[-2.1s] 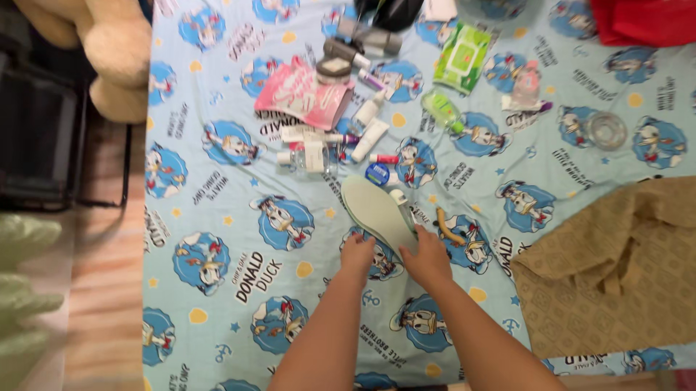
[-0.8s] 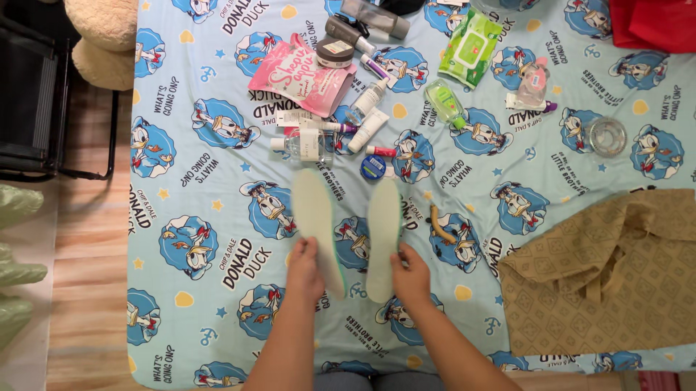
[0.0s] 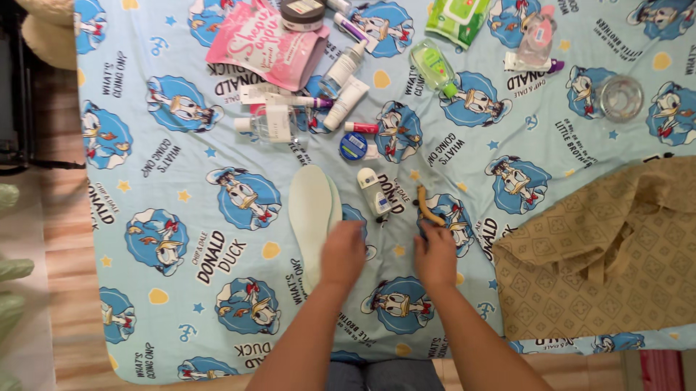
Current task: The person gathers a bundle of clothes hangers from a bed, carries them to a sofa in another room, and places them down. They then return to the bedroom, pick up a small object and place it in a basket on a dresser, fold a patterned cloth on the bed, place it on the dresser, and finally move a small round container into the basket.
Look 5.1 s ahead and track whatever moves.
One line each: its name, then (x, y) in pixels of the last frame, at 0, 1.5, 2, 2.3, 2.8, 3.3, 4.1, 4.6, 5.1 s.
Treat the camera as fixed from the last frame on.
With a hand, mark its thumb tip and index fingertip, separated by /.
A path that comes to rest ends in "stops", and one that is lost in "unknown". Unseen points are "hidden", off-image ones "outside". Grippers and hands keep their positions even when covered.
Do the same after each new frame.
curved tan plastic handle: (426, 209) (426, 209) (426, 209) (433, 192) (517, 201) outside hidden hidden hidden
small black clips: (418, 204) (460, 210) (473, 237) (469, 232) (522, 219) outside hidden hidden hidden
left hand: (357, 232)/(360, 223) (426, 208)/(423, 204) (475, 229)/(473, 223) (440, 211)/(431, 182) (522, 217)/(523, 200) outside unknown
right hand: (416, 239)/(423, 223) (451, 226)/(451, 220) (474, 224)/(460, 225) (478, 220)/(465, 217) (544, 215)/(523, 196) outside unknown

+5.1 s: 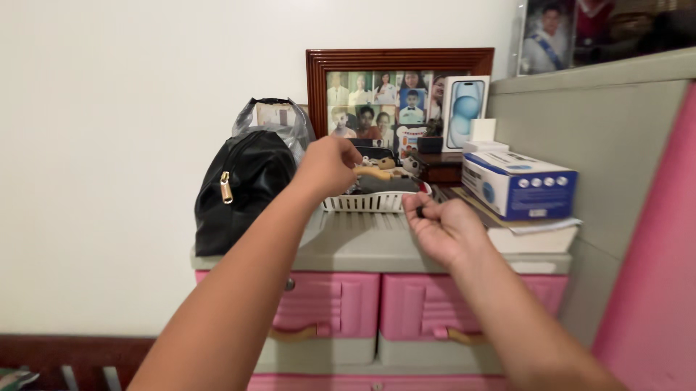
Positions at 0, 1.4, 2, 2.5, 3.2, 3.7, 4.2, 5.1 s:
left hand: (353, 175)/(356, 163) (356, 162)/(359, 159) (356, 162)/(354, 159) (345, 158)/(346, 151) outside unknown
right hand: (425, 210)/(419, 196) (428, 188)/(432, 183) (425, 185)/(430, 180) (372, 173)/(376, 142) outside/(25, 290) outside unknown

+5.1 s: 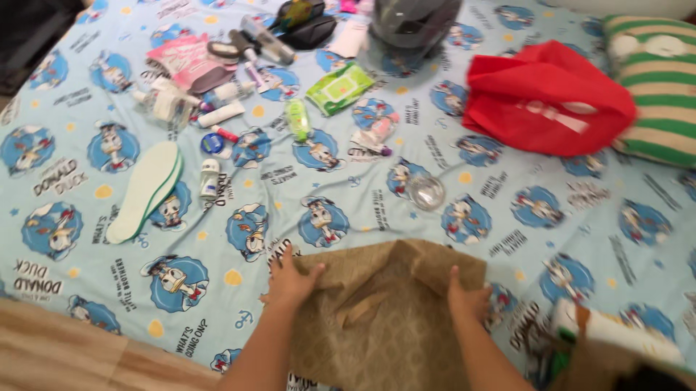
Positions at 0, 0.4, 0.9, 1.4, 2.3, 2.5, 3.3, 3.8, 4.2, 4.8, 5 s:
brown patterned cloth bag: (383, 315) (381, 290) (298, 233) outside outside hidden outside (175, 360) (323, 192) (334, 222) (334, 248)
left hand: (325, 270)/(289, 247) (312, 277)/(309, 271) (256, 295)/(246, 300) outside outside outside outside (40, 188)/(44, 174) (223, 119)/(226, 110) (222, 183)/(240, 194) (232, 244)/(241, 248)
right hand: (451, 271)/(494, 287) (409, 253)/(418, 244) (301, 202)/(287, 185) (148, 386)/(133, 379) outside outside (236, 261)/(204, 247) (458, 193)/(456, 175) (470, 152)/(472, 143) (456, 256)/(448, 248) (446, 313)/(434, 304)

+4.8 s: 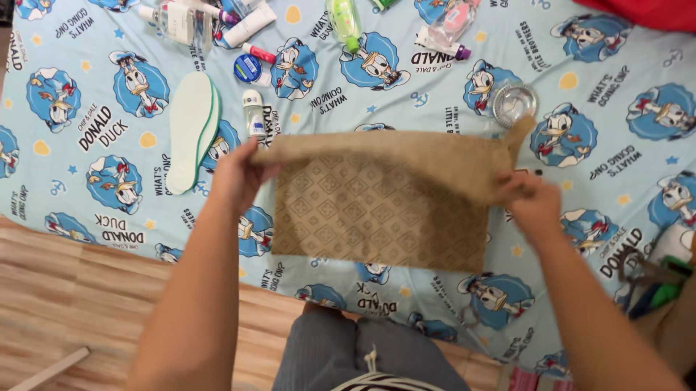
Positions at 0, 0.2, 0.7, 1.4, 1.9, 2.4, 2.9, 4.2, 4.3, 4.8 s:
brown patterned cloth bag: (383, 198) (381, 213) (383, 211) (379, 205) (382, 207) (382, 205) (385, 200) (438, 215) (439, 213) (386, 210)
left hand: (248, 139)/(269, 146) (269, 200)/(279, 200) (283, 224)/(282, 211) (369, 180)/(360, 152) (314, 176)/(294, 152) (355, 222)/(343, 195) (303, 210)/(281, 190) (476, 246)/(478, 227) (453, 240)/(455, 224) (357, 221)/(358, 206)
right hand: (507, 200)/(500, 192) (488, 253)/(476, 244) (479, 267)/(468, 254) (396, 183)/(411, 155) (449, 181)/(477, 157) (387, 228)/(403, 200) (450, 229)/(479, 208) (489, 235)/(475, 233) (482, 234)/(484, 230) (469, 229)/(475, 223)

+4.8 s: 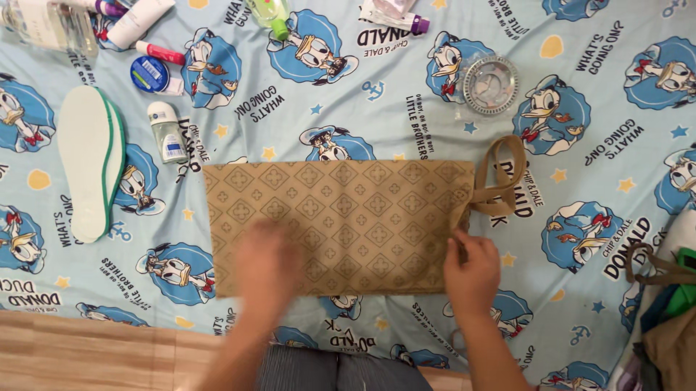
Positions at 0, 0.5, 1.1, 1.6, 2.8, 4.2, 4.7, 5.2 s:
brown patterned cloth bag: (343, 227) (339, 220) (373, 238) (375, 252) (382, 235) (376, 232) (382, 216) (377, 227)
left hand: (297, 254)/(295, 233) (413, 201)/(409, 183) (347, 182)/(359, 178) (342, 212)/(358, 196) (295, 224)/(323, 154) (296, 212)/(318, 160) (283, 205)/(303, 164) (280, 225)/(301, 145)
right hand: (450, 241)/(456, 233) (442, 231)/(456, 222) (485, 215)/(491, 187) (450, 208)/(465, 160) (382, 245)/(381, 198) (418, 281)/(401, 274) (463, 204)/(452, 201) (380, 272)/(353, 247)

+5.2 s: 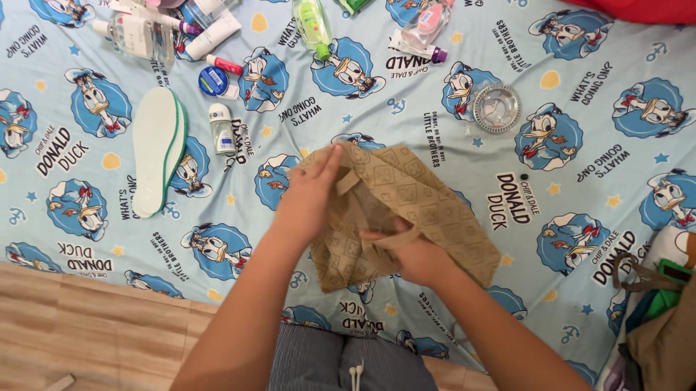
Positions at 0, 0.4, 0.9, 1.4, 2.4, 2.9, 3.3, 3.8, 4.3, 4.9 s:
brown patterned cloth bag: (394, 217) (382, 221) (382, 214) (371, 202) (459, 164) (434, 168) (440, 160) (487, 41) (448, 131) (389, 232)
left hand: (316, 210)/(340, 147) (314, 227)/(344, 170) (296, 203)/(327, 125) (247, 152)/(303, 102) (178, 83)/(164, 70) (322, 242)/(350, 221) (330, 161)/(338, 125) outside (199, 155)/(209, 140) (236, 278)/(242, 275)
right hand: (392, 258)/(371, 235) (389, 193)/(390, 184) (408, 213)/(404, 195) (466, 260)/(467, 229) outside (579, 234)/(599, 223) (579, 225)/(588, 216) outside (660, 291)/(656, 278) (503, 361)/(497, 348)

